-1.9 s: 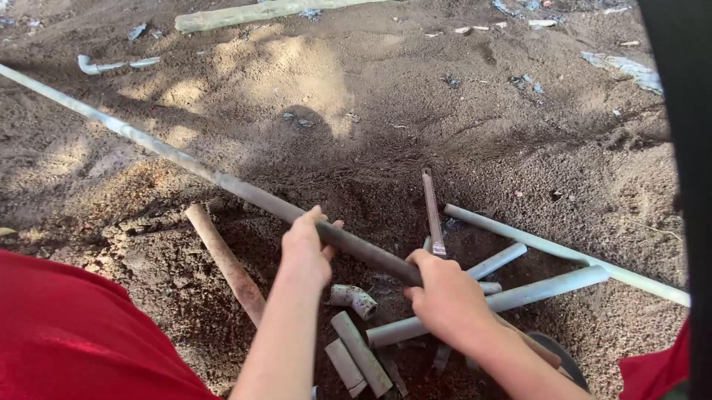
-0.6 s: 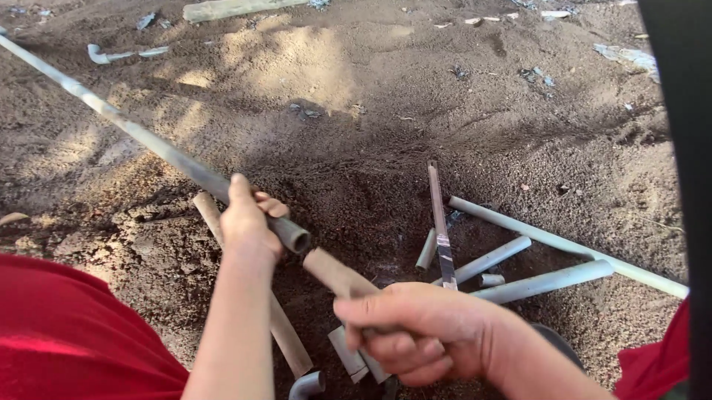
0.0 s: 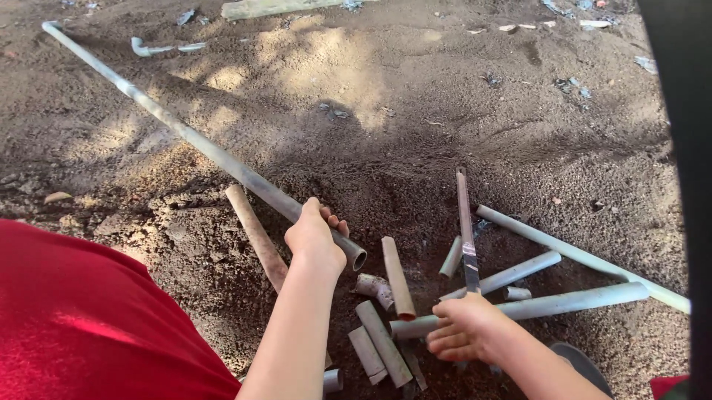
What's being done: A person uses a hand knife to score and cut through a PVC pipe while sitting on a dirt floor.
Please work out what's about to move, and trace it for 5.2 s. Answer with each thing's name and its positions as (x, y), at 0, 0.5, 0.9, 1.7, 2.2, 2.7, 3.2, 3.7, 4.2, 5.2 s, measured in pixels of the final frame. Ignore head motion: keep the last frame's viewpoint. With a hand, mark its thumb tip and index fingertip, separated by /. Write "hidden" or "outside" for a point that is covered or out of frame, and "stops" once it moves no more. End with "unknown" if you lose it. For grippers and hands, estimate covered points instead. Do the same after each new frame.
long grey PVC pipe with elbow end: (200, 142) (193, 140) (171, 140) (178, 144) (185, 149) (189, 152) (196, 160) (198, 155) (199, 142) (223, 137)
short grey-green pipe piece: (384, 343) (384, 343) (384, 343) (366, 338) (333, 307) (342, 296) (334, 298) (342, 252) (419, 218) (423, 255)
thick pale blue PVC pipe: (521, 310) (530, 312) (532, 325) stops
left hand: (309, 201)/(320, 208) (292, 198)/(299, 199) (241, 191)/(249, 192) (263, 208)/(278, 209) (288, 218)/(299, 219) (297, 234)/(307, 232) (302, 235)/(311, 235) (301, 225)/(289, 209) (309, 204)/(324, 207) (340, 185)/(350, 186)
right hand: (438, 311)/(437, 329) (422, 323)/(430, 331) (385, 357)/(405, 341) (363, 342)/(387, 369) (344, 324)/(356, 307) (335, 337)/(361, 297) (326, 318)/(363, 309) (353, 262)/(350, 268) (401, 231)/(396, 228) (408, 276)/(392, 239)

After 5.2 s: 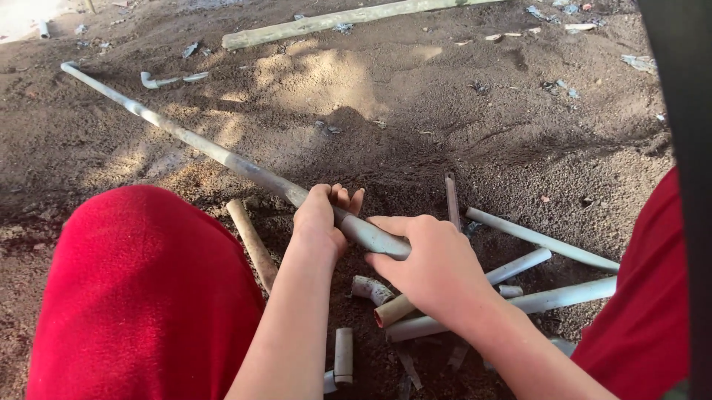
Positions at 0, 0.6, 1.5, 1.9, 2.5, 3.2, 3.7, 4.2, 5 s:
long grey PVC pipe with elbow end: (209, 149) (200, 160) (192, 159) (197, 160) (195, 163) (190, 169) (174, 152) (213, 153) (208, 165)
short grey-green pipe piece: (376, 239) (349, 250) (369, 272) stops
medium-length tan pipe with red interior: (261, 261) (261, 261) (261, 261) (261, 261) (246, 304) (257, 307) (244, 243) (488, 237) (461, 258)
left hand: (323, 188)/(332, 188) (304, 197)/(307, 194) (296, 202)/(300, 202) (301, 205)/(310, 206) (300, 208)/(304, 205) (280, 213)/(289, 213) (251, 186)/(262, 188) (319, 195)/(339, 200) (341, 231)/(350, 232)
right hand: (378, 265)/(365, 233) (354, 272)/(339, 267) (357, 328)/(357, 325) (340, 389)/(328, 369) (343, 399)/(340, 383) (335, 362)/(347, 351) (314, 272)/(307, 283) (382, 217)/(379, 223) (380, 254)/(378, 290)

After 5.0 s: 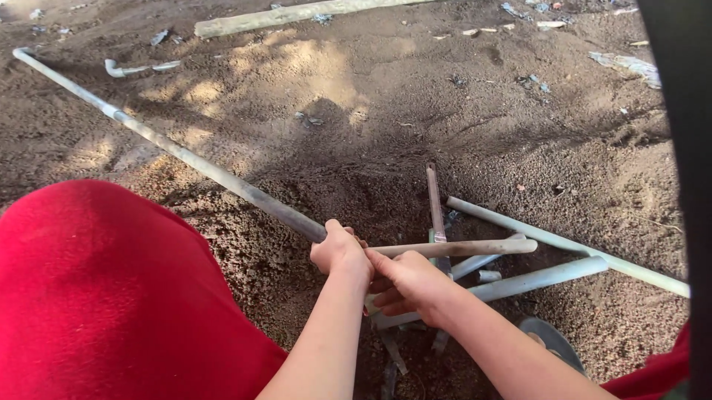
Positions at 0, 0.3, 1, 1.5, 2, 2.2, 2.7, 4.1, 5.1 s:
long grey PVC pipe with elbow end: (191, 160) (194, 161) (202, 154) (203, 152) (204, 154) (204, 154) (213, 164) (219, 159) (219, 159)
medium-length tan pipe with red interior: (451, 249) (452, 252) (384, 250) (375, 250) (366, 244) (364, 245) (441, 281) (365, 249) (326, 280)
saw-blade knife with wrapped handle: (437, 224) (437, 224) (437, 224) (437, 224) (437, 224) (437, 224) (437, 224) (460, 242) (422, 252)
left hand: (328, 227)/(337, 228) (328, 222)/(339, 228) (305, 199)/(327, 204) (307, 199)/(332, 206) (310, 202)/(330, 210) (309, 201)/(331, 210) (349, 222)/(353, 226) (405, 224)/(393, 209) (356, 205)/(358, 236)
right hand: (368, 249)/(366, 286) (398, 269)/(394, 235) (371, 253)/(377, 238) (360, 252)/(371, 245) (352, 246)/(366, 246) (350, 243)/(364, 246) (366, 179)/(376, 174) (463, 266)/(468, 265) (430, 262)/(441, 281)

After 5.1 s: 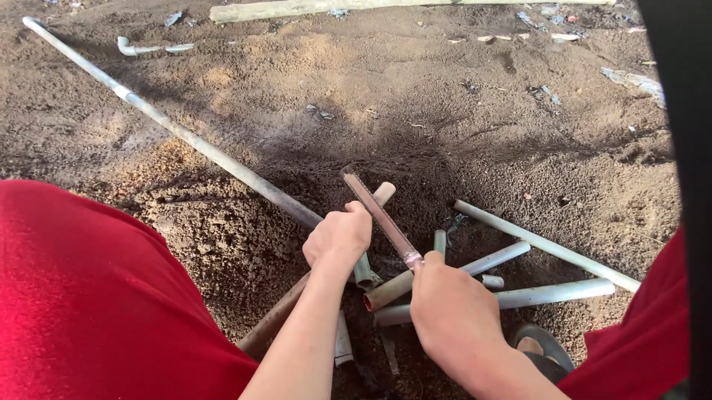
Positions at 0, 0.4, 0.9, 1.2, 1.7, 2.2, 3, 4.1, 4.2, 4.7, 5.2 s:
medium-length tan pipe with red interior: (311, 280) (312, 283) (333, 273) (343, 262) (350, 187) (297, 208) (311, 180) (293, 210) (287, 211) (284, 211) (288, 214)
saw-blade knife with wrapped handle: (412, 258) (408, 257) (444, 218) (459, 247) (435, 246) (388, 245) (407, 316) (384, 318) (383, 318) (380, 313) (385, 309)
left hand: (348, 204)/(348, 235) (352, 207)/(351, 239) (382, 239)/(387, 263) (396, 225)/(388, 246) (330, 196)/(344, 217) (254, 186)/(294, 194) (329, 167)/(336, 182) (310, 207)/(319, 215) (303, 209)/(312, 213) (301, 208)/(308, 211) (307, 212)/(316, 215)
right hand: (420, 268)/(430, 287) (407, 271)/(417, 262) (415, 215)/(456, 216) (423, 222)/(432, 242) (419, 213)/(397, 228) (379, 254)/(383, 275) (401, 308)/(387, 328) (379, 306)/(371, 324) (379, 312)/(366, 323) (374, 301)/(366, 318) (377, 307)/(368, 313)

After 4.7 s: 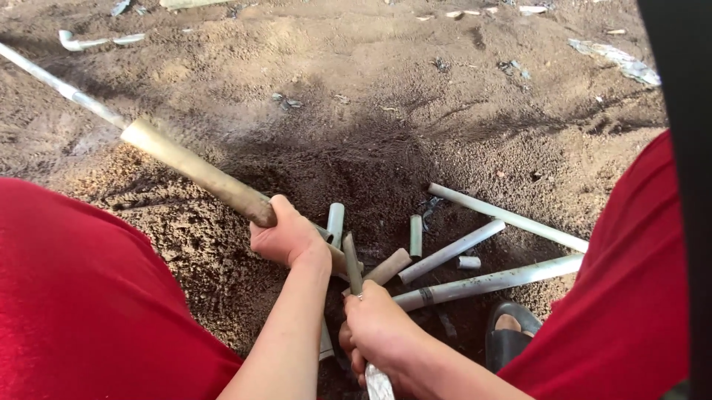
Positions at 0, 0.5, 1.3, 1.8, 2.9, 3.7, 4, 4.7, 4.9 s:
medium-length tan pipe with red interior: (256, 207) (261, 210) (264, 211) (295, 203) (144, 154) (275, 150) (236, 195) (248, 188) (251, 187)
saw-blade knife with wrapped handle: (360, 306) (365, 301) (357, 305) (389, 304) (391, 230) (401, 252) (387, 281) (373, 283) (376, 282)
left hand: (274, 203)/(281, 205) (281, 207)/(290, 209) (282, 208)/(288, 207) (329, 200)/(325, 200) (254, 187)/(233, 193) (322, 205)/(309, 207) (308, 228)/(307, 228) stops
right hand: (352, 294)/(345, 312) (356, 299)/(347, 307) (352, 300)/(344, 312) (381, 290)/(364, 305) (393, 233)/(391, 239) (395, 257)/(394, 237) (382, 291)/(372, 255) (364, 277)/(352, 256) (367, 282)/(357, 257)

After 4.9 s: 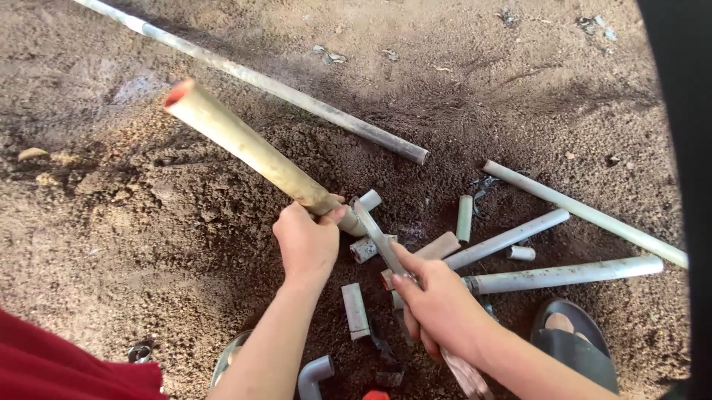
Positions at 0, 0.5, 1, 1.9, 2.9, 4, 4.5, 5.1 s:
medium-length tan pipe with red interior: (270, 163) (264, 158) (259, 158) (243, 165) (268, 157) (264, 162) (254, 162) (250, 158)
saw-blade knife with wrapped handle: (408, 280) (402, 282) (396, 278) (386, 277) (388, 265) (393, 276) (393, 286) (394, 290)
left hand: (337, 212)/(337, 211) (333, 201)/(324, 211) (330, 200)/(314, 214) (318, 203)/(302, 217) (330, 207)/(328, 208) (334, 202)/(322, 212) (328, 202)/(317, 211) (324, 202)/(313, 209)
right hand: (399, 282)/(387, 249) (398, 287)/(388, 255) (387, 279)/(382, 242) (381, 282)/(371, 240) (380, 263)/(362, 230) (390, 281)/(381, 243) (387, 291)/(376, 248) (385, 298)/(377, 255)

